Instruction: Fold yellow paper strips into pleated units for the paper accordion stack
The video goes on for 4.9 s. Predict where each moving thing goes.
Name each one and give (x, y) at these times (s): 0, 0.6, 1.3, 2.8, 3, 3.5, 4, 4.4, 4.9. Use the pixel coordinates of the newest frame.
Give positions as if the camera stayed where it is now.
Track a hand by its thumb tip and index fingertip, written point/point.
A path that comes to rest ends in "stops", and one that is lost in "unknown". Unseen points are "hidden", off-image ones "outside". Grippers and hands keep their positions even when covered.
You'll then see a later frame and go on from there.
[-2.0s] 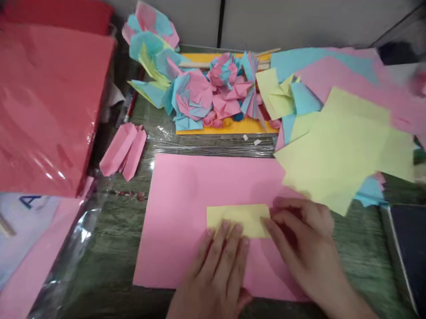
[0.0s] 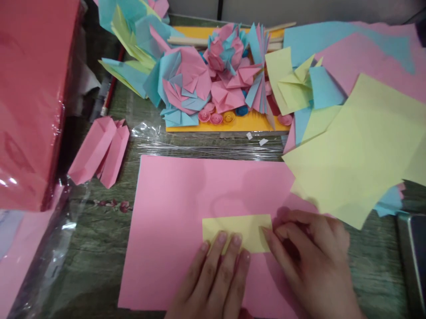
yellow paper strip: (238, 233) (237, 233) (236, 232) (238, 233) (238, 235) (238, 239) (238, 241) (241, 252) outside
left hand: (252, 308)/(244, 255) (253, 308)/(244, 254) (251, 306)/(241, 252) (261, 318)/(248, 255) (262, 315)/(248, 254) (256, 308)/(248, 260) (219, 306)/(204, 262) (205, 279)/(213, 268) outside/(248, 305)
right hand: (271, 232)/(277, 239) (270, 230)/(277, 238) (271, 231)/(277, 239) (263, 253)/(264, 224) (276, 256)/(269, 225) (285, 260)/(267, 230) (289, 261)/(271, 229) (302, 265)/(281, 238) outside/(268, 311)

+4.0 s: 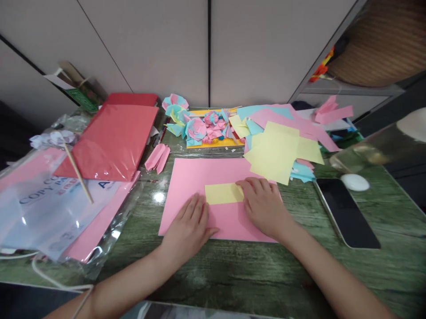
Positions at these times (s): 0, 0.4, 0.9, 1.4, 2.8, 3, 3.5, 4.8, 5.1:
yellow paper strip: (224, 193) (225, 193) (231, 209) (233, 223) (244, 212) (234, 222) (229, 224) (234, 215) (231, 221)
left hand: (216, 227)/(207, 203) (207, 207)/(212, 207) (227, 202)/(225, 201) (227, 201)/(223, 206) (206, 197)/(206, 198) (227, 208)/(226, 206) (225, 210)/(225, 213) (220, 197)/(220, 196) (224, 210)/(227, 212)
right hand: (249, 197)/(239, 185) (254, 196)/(242, 183) (237, 207)/(235, 208) (242, 212)/(249, 216) (247, 200)/(250, 205) (239, 207)/(242, 211) (246, 213)/(247, 216) (248, 202)/(251, 208) (241, 207)/(244, 212)

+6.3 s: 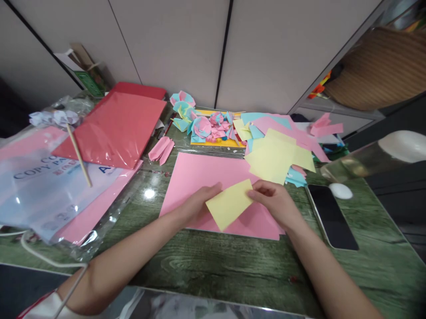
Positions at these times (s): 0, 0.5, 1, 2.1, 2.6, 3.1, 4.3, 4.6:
yellow paper strip: (230, 204) (223, 220) (228, 202) (232, 201) stops
left hand: (226, 184)/(227, 207) (239, 215)/(243, 208) (225, 195)/(223, 182) (232, 216)/(229, 188) (232, 218)/(228, 188) (232, 217)/(229, 186) (224, 201)/(226, 186) (223, 202)/(225, 186)
right hand: (248, 194)/(249, 197) (240, 201)/(233, 192) (243, 187)/(240, 190) (240, 189)/(237, 184) stops

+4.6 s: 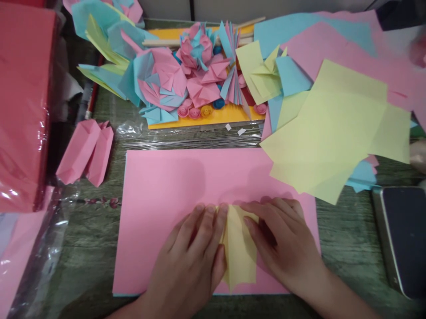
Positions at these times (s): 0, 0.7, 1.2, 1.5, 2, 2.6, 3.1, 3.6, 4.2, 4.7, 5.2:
yellow paper strip: (236, 246) (235, 246) (236, 247) (237, 249) (236, 247) (237, 247) (236, 246) (236, 248) (235, 238) (234, 237) (228, 235)
left hand: (221, 246)/(224, 212) (222, 259)/(229, 223) (223, 260)/(229, 223) (222, 262)/(235, 228) (221, 260)/(236, 228) (220, 259)/(236, 228) (219, 258)/(236, 227) (223, 259)/(237, 225) (226, 268)/(241, 232) (228, 271)/(242, 234) (229, 270)/(239, 231)
right hand: (252, 220)/(243, 210) (252, 219)/(243, 207) (253, 220)/(242, 206) (254, 219)/(242, 206) (254, 220)/(242, 209) (254, 220)/(243, 208) (254, 220)/(244, 209) (255, 222)/(246, 207) (259, 215)/(254, 200) (262, 219)/(253, 198) (262, 219)/(252, 199)

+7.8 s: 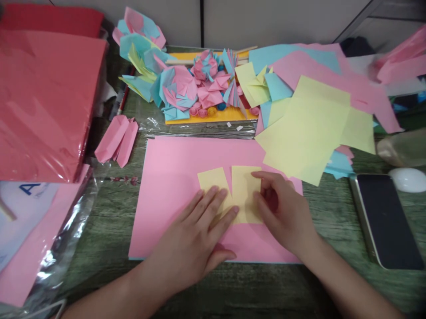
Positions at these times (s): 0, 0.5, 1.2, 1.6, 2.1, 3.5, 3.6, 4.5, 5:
yellow paper strip: (246, 195) (247, 194) (248, 194) (246, 192) (249, 193) (272, 162) (268, 161) (259, 162) (259, 162)
left hand: (234, 256)/(238, 210) (234, 264)/(241, 215) (234, 263)/(240, 214) (234, 261)/(239, 214) (235, 265)/(240, 215) (236, 260)/(245, 222) (236, 261)/(245, 222) unknown
right hand: (259, 194)/(253, 178) (261, 197)/(254, 178) (258, 198)/(251, 178) (261, 198)/(252, 181) (264, 198)/(251, 182) (313, 183)/(318, 164) (310, 184)/(312, 164) (312, 196)/(303, 172) (315, 194)/(307, 169)

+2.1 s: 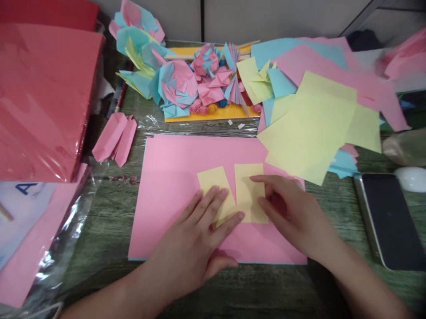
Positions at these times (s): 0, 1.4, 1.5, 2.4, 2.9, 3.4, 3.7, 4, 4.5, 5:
yellow paper strip: (218, 193) (217, 199) (217, 200) (213, 199) (211, 199) (211, 200) (224, 210) (228, 214) (243, 224) (244, 229)
yellow paper strip: (251, 193) (274, 161) (270, 160) (262, 161) stops
left hand: (236, 266)/(241, 215) (237, 261)/(247, 223) (237, 262)/(247, 222) unknown
right hand: (266, 198)/(252, 182) (317, 182)/(322, 163) (314, 184)/(316, 163) (316, 196)/(307, 171) (319, 195)/(311, 168) (269, 190)/(272, 160) (265, 197)/(265, 167) (263, 203)/(258, 176) (262, 208)/(243, 190) (251, 212)/(254, 203)

